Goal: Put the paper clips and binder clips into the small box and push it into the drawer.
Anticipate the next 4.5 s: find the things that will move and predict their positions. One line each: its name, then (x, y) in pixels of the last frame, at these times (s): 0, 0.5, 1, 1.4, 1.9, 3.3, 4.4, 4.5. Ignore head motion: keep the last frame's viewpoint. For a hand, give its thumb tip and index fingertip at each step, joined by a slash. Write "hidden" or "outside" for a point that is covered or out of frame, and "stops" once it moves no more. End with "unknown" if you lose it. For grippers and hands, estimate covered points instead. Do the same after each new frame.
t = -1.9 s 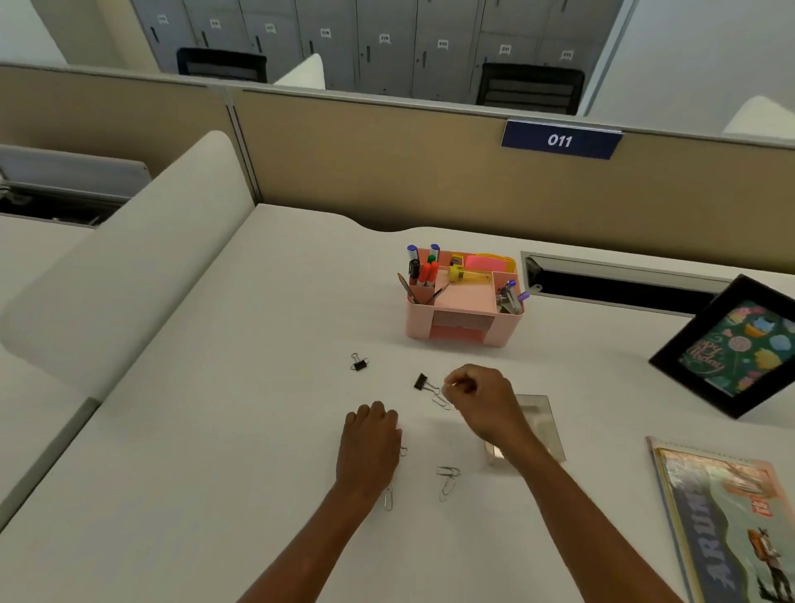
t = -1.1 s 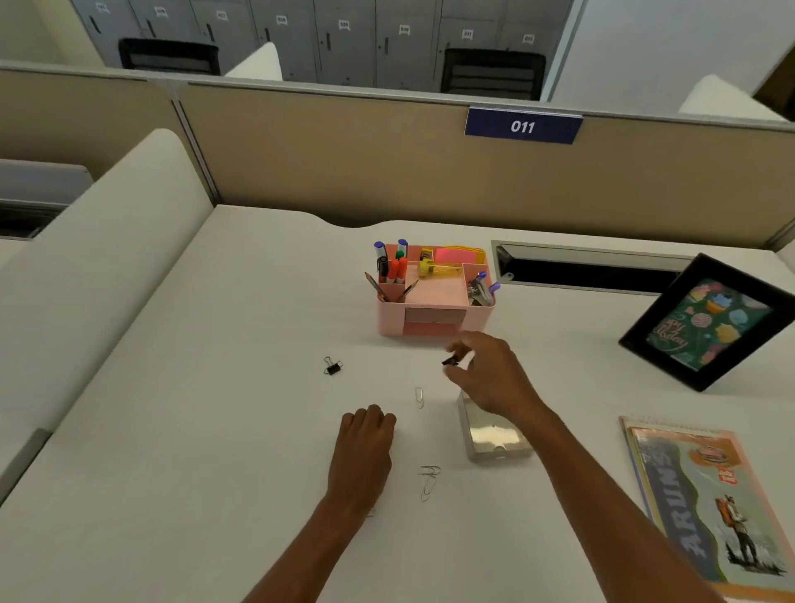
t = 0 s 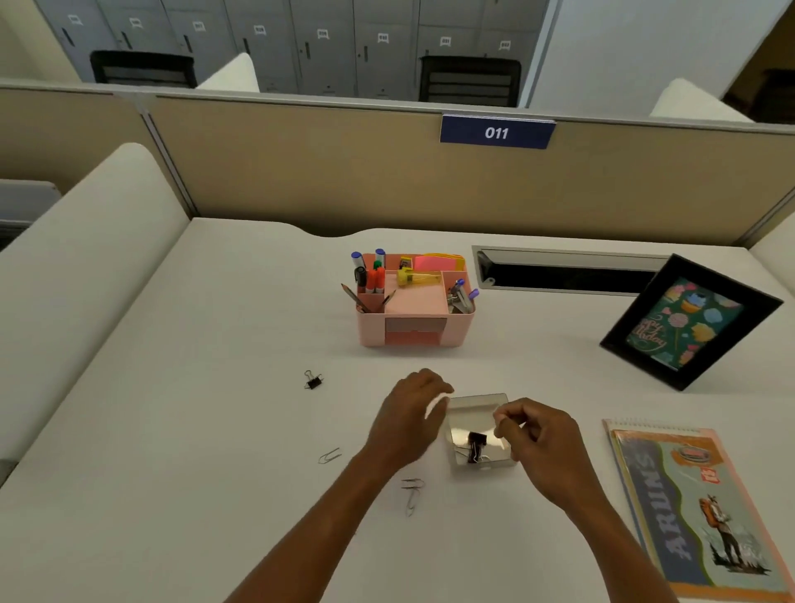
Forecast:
clear plastic drawer box: (479, 430) (479, 430) (479, 430) (491, 437) (434, 386) (417, 366) stops
left hand: (442, 401)/(449, 391) (313, 384)/(312, 389) (462, 416)/(462, 415) (466, 442)/(475, 434) (405, 342)/(425, 313) (412, 327)/(436, 306) (410, 313)/(436, 306) (410, 312)/(436, 306)
right hand: (500, 419)/(495, 426) (521, 415)/(524, 410) (507, 447)/(506, 462) (510, 444)/(514, 453) (460, 395)/(462, 400) (441, 363)/(442, 371) stops

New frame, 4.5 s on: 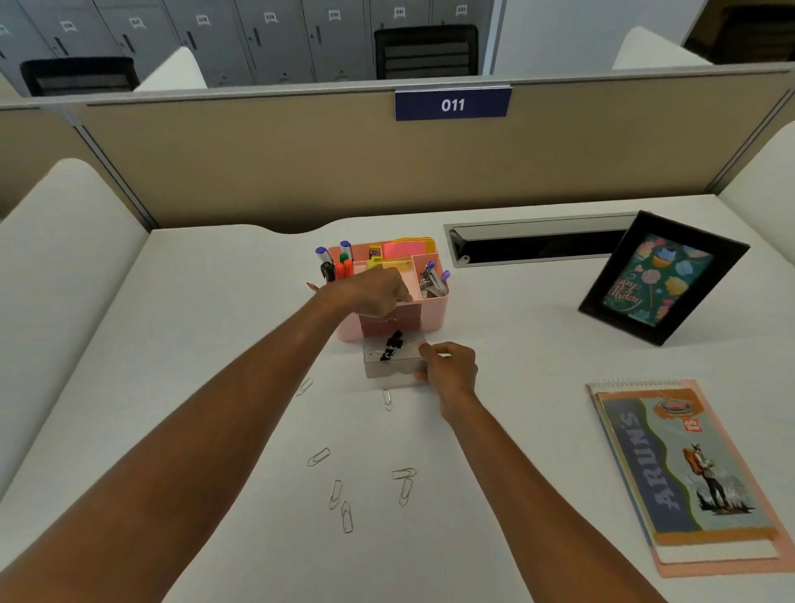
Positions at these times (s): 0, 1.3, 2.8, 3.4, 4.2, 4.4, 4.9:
clear plastic drawer box: (394, 352) (390, 329) hidden (391, 331) stops
clear plastic drawer box: hidden hidden (418, 359) (452, 407) (452, 413) stops
silver paper clip: (319, 458) (319, 458) (319, 458) (319, 458) (319, 458) (332, 463) (335, 464)
left hand: (384, 303)/(410, 293) (387, 313)/(409, 294) (387, 317)/(400, 292) (316, 439)/(315, 423) (323, 457)/(319, 465) (327, 460)/(320, 463) (329, 464)/(321, 463)
right hand: (423, 344)/(422, 352) (414, 325)/(433, 335) (424, 379)/(416, 386) (459, 429)/(450, 447) (395, 495)/(417, 492) (399, 480)/(408, 477) (402, 482)/(408, 489)

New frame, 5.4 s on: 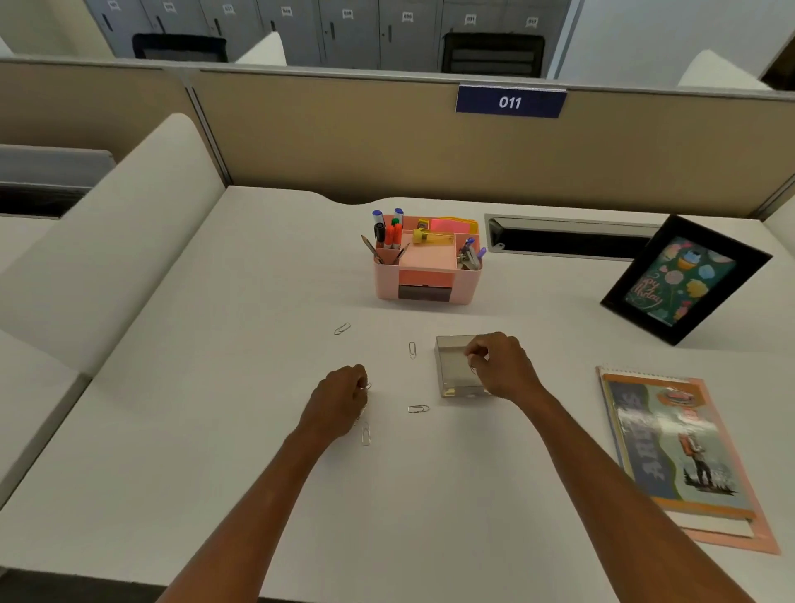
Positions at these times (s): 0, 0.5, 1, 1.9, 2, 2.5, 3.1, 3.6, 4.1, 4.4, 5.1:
left hand: (354, 389)/(359, 393) (462, 344)/(472, 339) (442, 364)/(453, 358) (362, 462)/(363, 440) (358, 455)/(361, 437) (352, 462)/(360, 440) (345, 418)/(357, 418) (348, 419)/(356, 417) (344, 419)/(355, 418) (381, 369)/(389, 375) (360, 344)/(356, 330)
right hand: (477, 357)/(464, 362) (497, 366)/(483, 367) (495, 356)/(486, 355) (408, 335)/(409, 322) (406, 339)/(412, 323) (402, 355)/(403, 344) (400, 357)/(402, 349) (391, 367)/(398, 354) (399, 355)/(407, 344) (479, 352)/(468, 347) (496, 358)/(479, 365)

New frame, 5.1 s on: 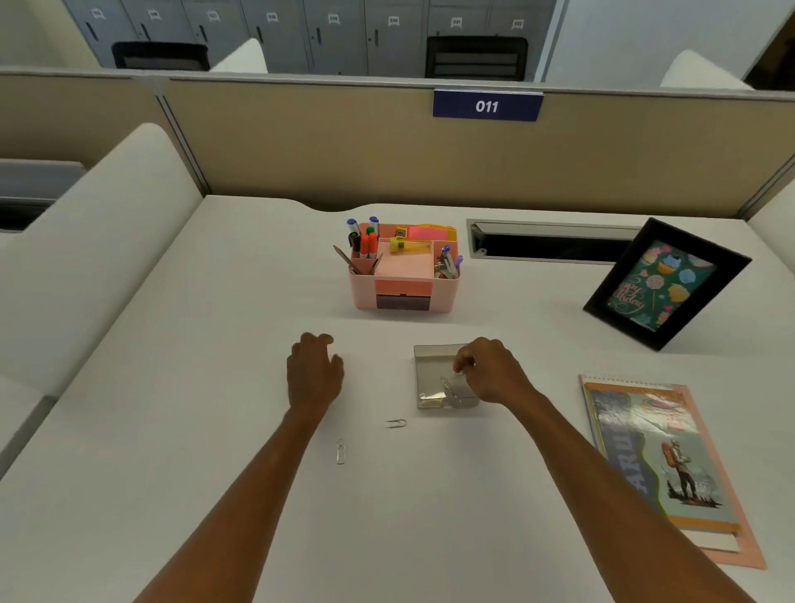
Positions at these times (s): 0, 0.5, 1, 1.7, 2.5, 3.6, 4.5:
silver paper clip: (340, 453) (340, 453) (340, 453) (340, 453) hidden (370, 439) hidden
left hand: (335, 358)/(332, 342) (316, 339)/(313, 343) (358, 329)/(349, 336) (368, 370)/(367, 373) (349, 445)/(352, 431) (361, 449)/(350, 438) (431, 386)/(437, 373)
right hand: (474, 370)/(456, 377) (464, 362)/(450, 369) (401, 425)/(397, 417) (450, 367)/(443, 373) (477, 362)/(475, 354) (468, 384)/(477, 383) (467, 407)/(477, 378)

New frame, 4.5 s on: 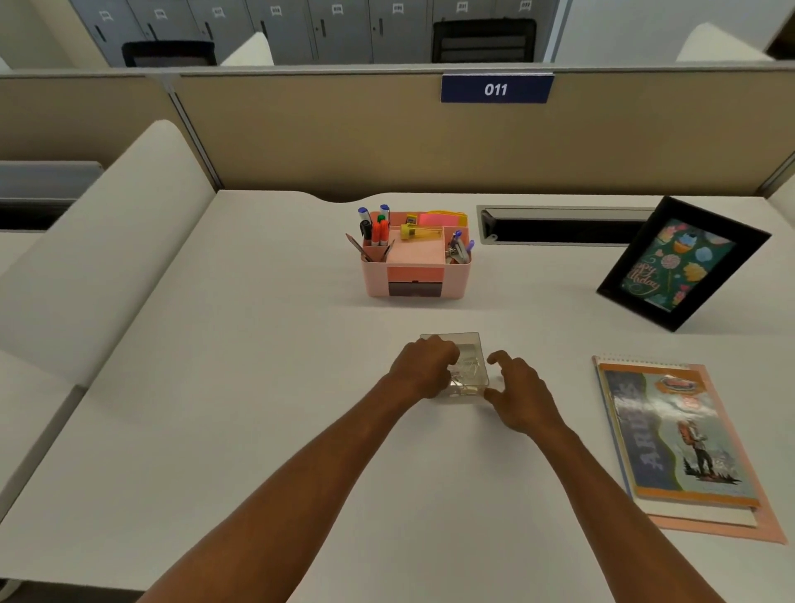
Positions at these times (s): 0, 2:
clear plastic drawer box: (461, 366) (413, 287)
left hand: (445, 370)/(451, 357) (422, 252)/(428, 253)
right hand: (481, 390)/(490, 361) (431, 300)/(439, 285)

